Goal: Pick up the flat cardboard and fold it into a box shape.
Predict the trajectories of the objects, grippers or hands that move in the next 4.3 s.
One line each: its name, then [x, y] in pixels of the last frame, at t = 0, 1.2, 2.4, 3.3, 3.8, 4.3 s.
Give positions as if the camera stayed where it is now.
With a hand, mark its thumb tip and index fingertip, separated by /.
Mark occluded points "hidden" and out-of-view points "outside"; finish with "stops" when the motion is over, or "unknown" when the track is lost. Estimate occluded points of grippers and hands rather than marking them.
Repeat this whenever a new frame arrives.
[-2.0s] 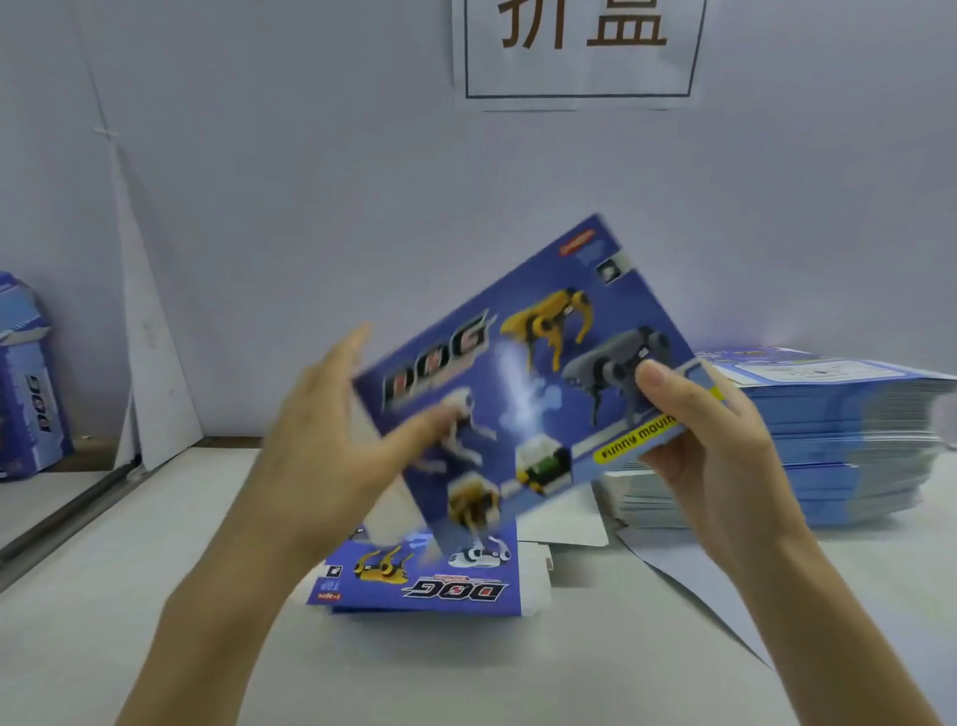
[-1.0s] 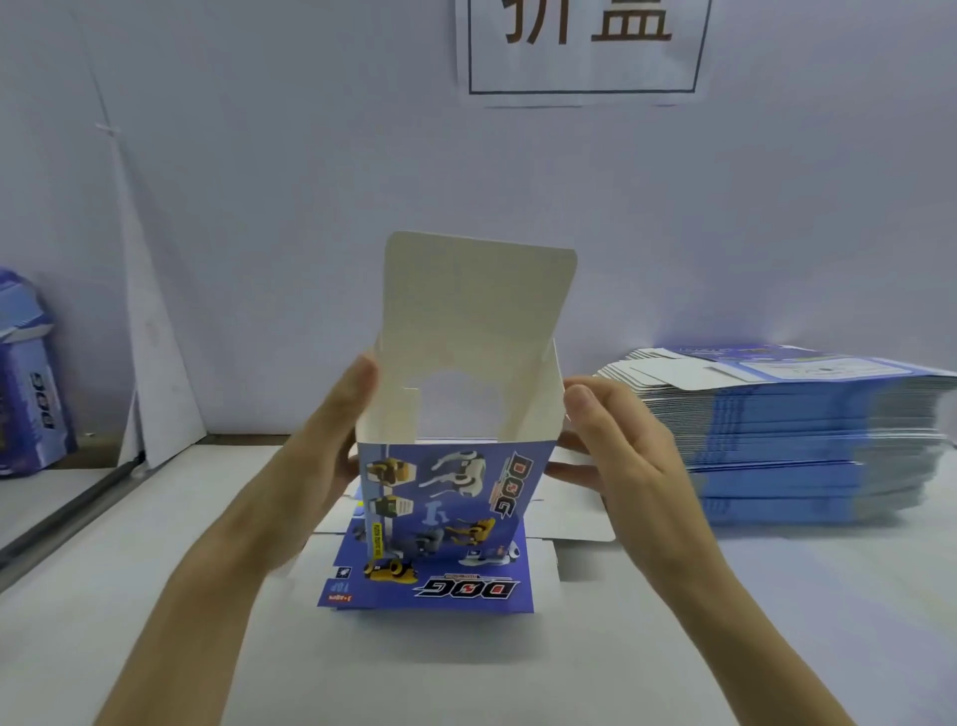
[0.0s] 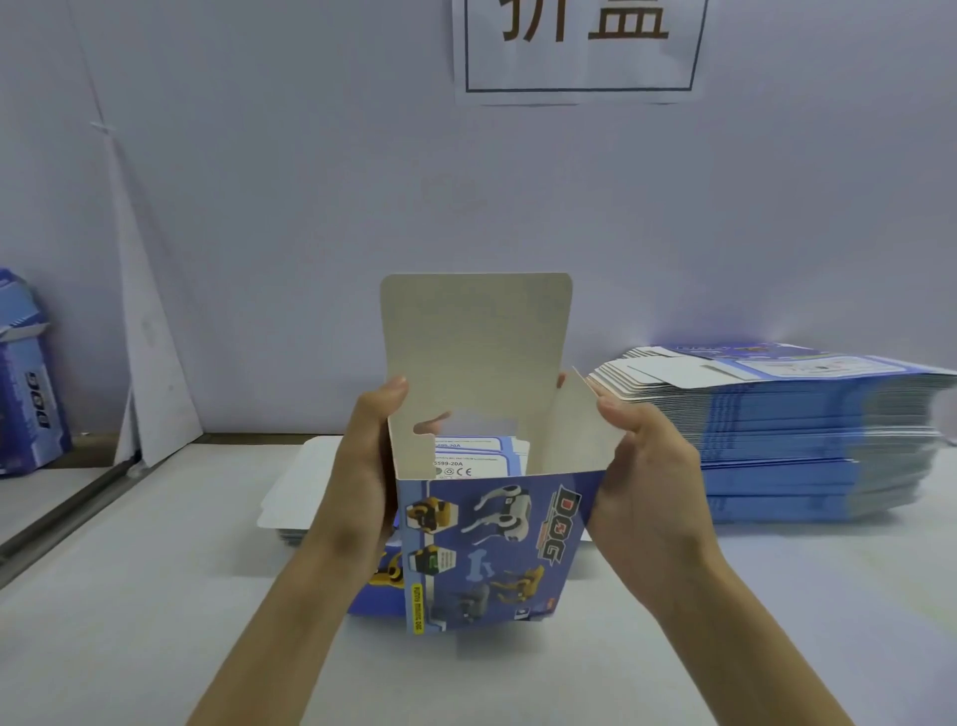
blue robot dog cardboard box: [490, 501] [481, 497] [484, 484] [529, 432] [522, 431] [515, 430]
left hand: [407, 388]/[462, 398] [392, 395]/[444, 413] [394, 441]/[420, 451] [542, 547]/[420, 334] unknown
right hand: [594, 407]/[536, 375] [566, 410]/[522, 409] [573, 432]/[548, 387] [649, 368]/[594, 369] unknown

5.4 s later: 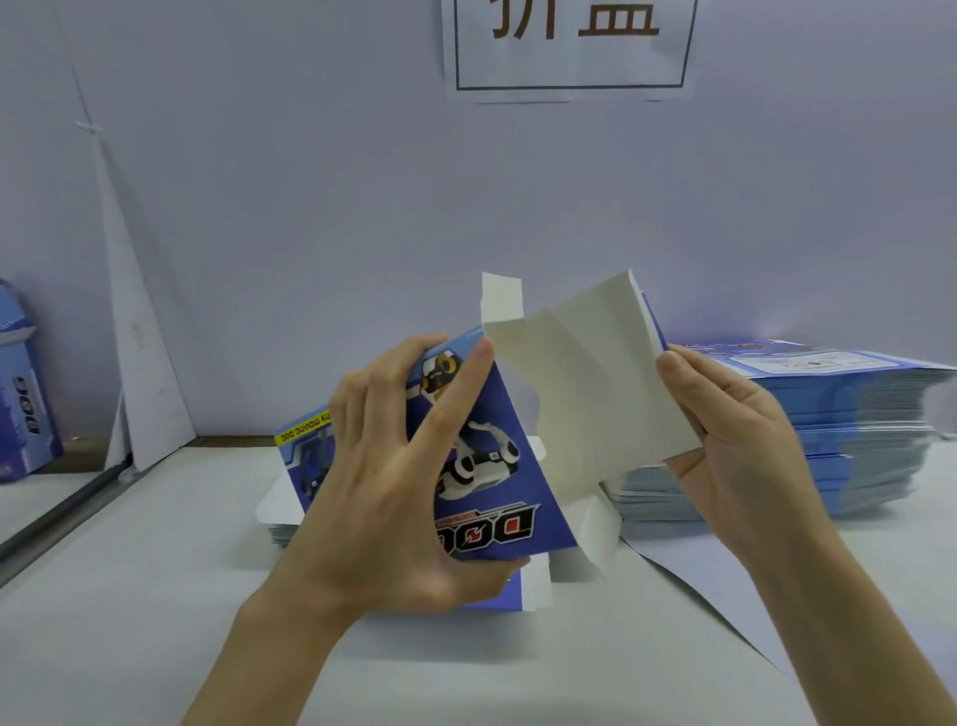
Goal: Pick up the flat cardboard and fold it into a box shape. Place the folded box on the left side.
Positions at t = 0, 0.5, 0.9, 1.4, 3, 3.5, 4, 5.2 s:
blue robot dog cardboard box: [471, 442] [459, 443] [433, 416] [513, 389] outside hidden hidden hidden
blue robot dog cardboard box: [501, 591] [501, 591] [508, 362] [520, 419] [256, 390] [441, 526] hidden hidden
left hand: [531, 542]/[481, 341] [541, 535]/[478, 339] [509, 467]/[354, 278] [481, 426]/[485, 438] outside [441, 618]/[452, 496] [353, 399]/[368, 415] [444, 424]/[463, 405]
right hand: [668, 358]/[636, 352] [582, 367]/[559, 356] [566, 412]/[566, 367] [559, 433]/[543, 376] [439, 547]/[436, 520] [480, 567]/[475, 514] [583, 412]/[606, 346] [523, 416]/[569, 350]

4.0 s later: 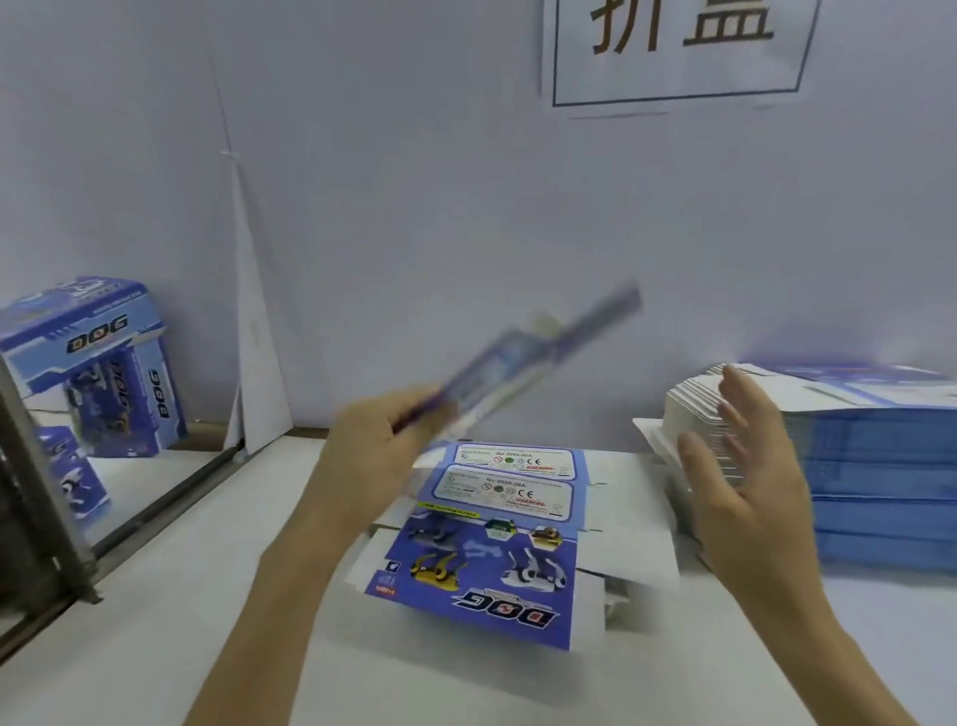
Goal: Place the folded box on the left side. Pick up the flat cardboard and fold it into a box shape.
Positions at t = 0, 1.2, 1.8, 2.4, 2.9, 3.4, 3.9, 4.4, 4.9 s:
left hand: [455, 404]/[470, 420] [545, 435]/[559, 417] [510, 424]/[513, 406] [526, 411]/[483, 368] [561, 436]/[551, 404] [575, 451]/[469, 364] [517, 417]/[512, 453] [517, 423]/[509, 447] [609, 433]/[553, 371]
right hand: [682, 433]/[711, 365] [626, 433]/[672, 368] [660, 457]/[643, 422] [660, 446]/[645, 415] [654, 429]/[684, 344] [651, 442]/[630, 426] [616, 457]/[661, 379] [636, 468]/[638, 433] [570, 479]/[568, 415]

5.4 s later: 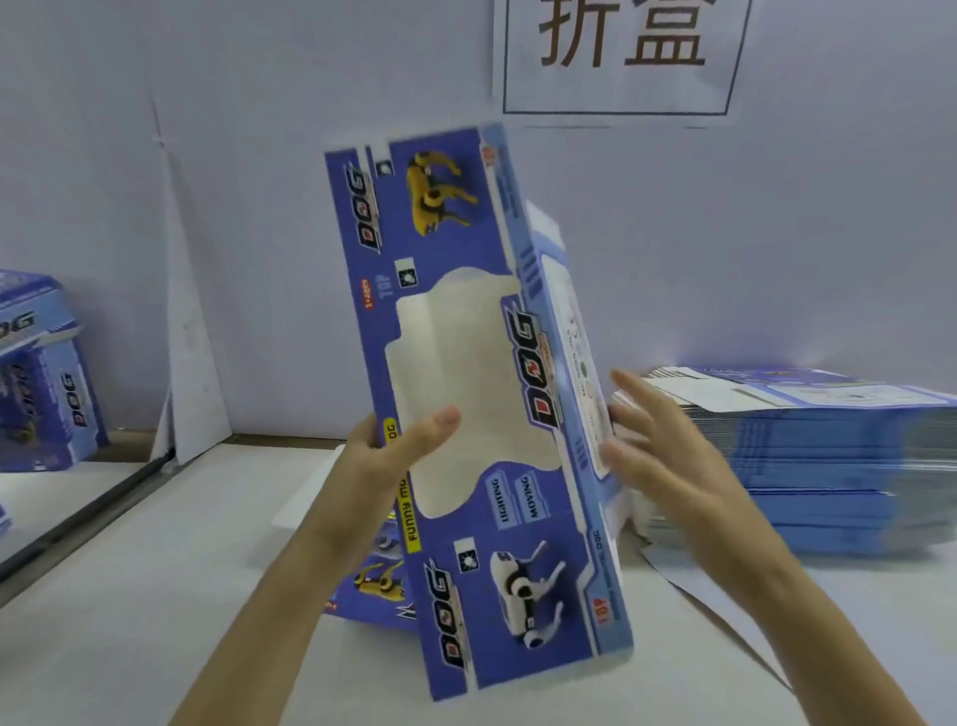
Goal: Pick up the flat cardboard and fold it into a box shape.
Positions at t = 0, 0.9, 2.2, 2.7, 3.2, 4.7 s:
right hand: [604, 449]/[601, 368] [575, 449]/[589, 382] unknown

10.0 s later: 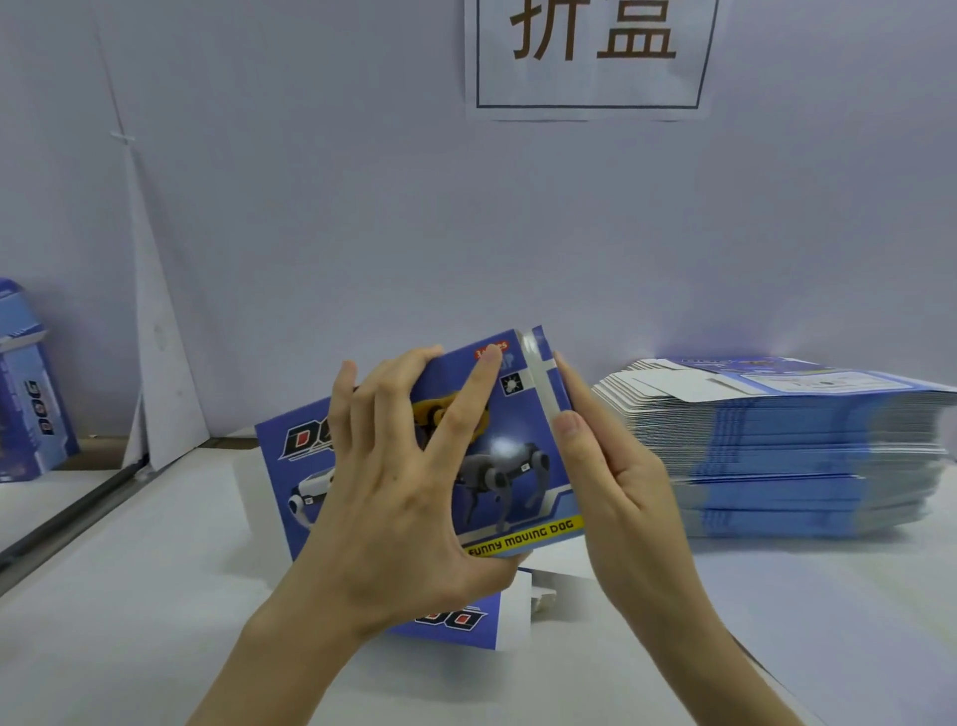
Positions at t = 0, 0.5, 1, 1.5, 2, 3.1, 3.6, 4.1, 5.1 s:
left hand: [522, 548]/[480, 349] [556, 552]/[496, 367] [549, 561]/[493, 360] [561, 574]/[540, 416] [586, 556]/[545, 422] [431, 423]/[431, 415] [436, 420]/[434, 418] [331, 391]/[363, 414] [421, 381]/[424, 397]
right hand: [562, 419]/[544, 355] [567, 416]/[550, 370] [561, 412]/[538, 363] [574, 401]/[562, 346] [539, 435]/[507, 386] [585, 409]/[560, 413] [597, 399]/[560, 399] [539, 466]/[515, 447] [589, 401]/[665, 361]

